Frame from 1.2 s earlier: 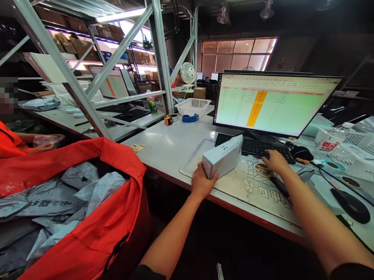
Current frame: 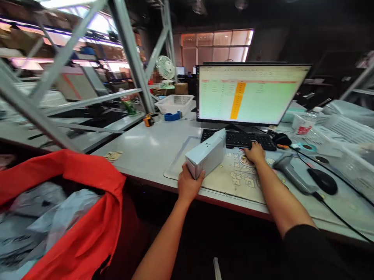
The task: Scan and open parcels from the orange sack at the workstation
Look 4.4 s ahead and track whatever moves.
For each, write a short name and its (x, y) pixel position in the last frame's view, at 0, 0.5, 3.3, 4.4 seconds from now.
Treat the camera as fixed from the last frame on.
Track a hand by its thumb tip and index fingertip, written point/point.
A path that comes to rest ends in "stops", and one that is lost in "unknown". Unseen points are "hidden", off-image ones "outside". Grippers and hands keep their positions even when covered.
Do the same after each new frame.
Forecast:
small white cardboard box: (207, 154) (209, 155) (217, 166) (213, 170)

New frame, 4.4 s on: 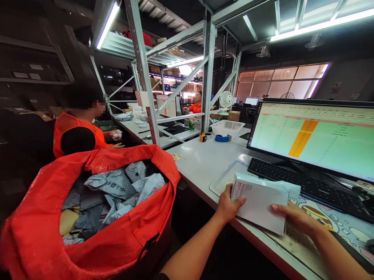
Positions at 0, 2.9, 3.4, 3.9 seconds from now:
gray handheld barcode scanner: hidden outside (348, 236) hidden
gray plastic mailer with label: hidden (253, 195) (256, 204) (254, 203)
left hand: (245, 197)/(238, 189) (266, 232)/(268, 226) outside/(298, 247) outside/(279, 240)
right hand: (272, 204)/(262, 195) outside (366, 258)/(362, 251) unknown

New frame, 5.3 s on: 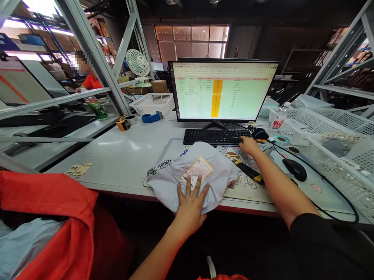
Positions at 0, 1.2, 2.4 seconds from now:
gray plastic mailer with label: (193, 175) (197, 184) (196, 188)
black and yellow utility knife: (248, 171) (248, 171) (240, 167)
left hand: (204, 212)/(208, 184) (178, 165)/(175, 168) (197, 168)/(196, 171)
right hand: (242, 143)/(240, 138) (267, 176)/(253, 161) (240, 170)/(238, 162)

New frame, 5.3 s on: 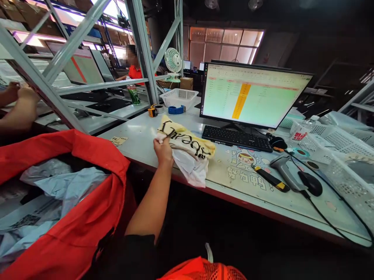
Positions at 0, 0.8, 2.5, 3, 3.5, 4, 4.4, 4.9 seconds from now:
gray handheld barcode scanner: (286, 172) (286, 172) (280, 165) (259, 154) (273, 156) (259, 153) (273, 157) (280, 166)
yellow and white zip bag: (187, 149) (206, 156) (226, 183) (226, 186) stops
left hand: (169, 137)/(163, 136) (219, 171)/(217, 159) (209, 151)/(204, 161) (210, 155)/(205, 164) (210, 155)/(206, 164) (209, 155)/(206, 164) (209, 155)/(207, 164) (213, 156)/(209, 162)

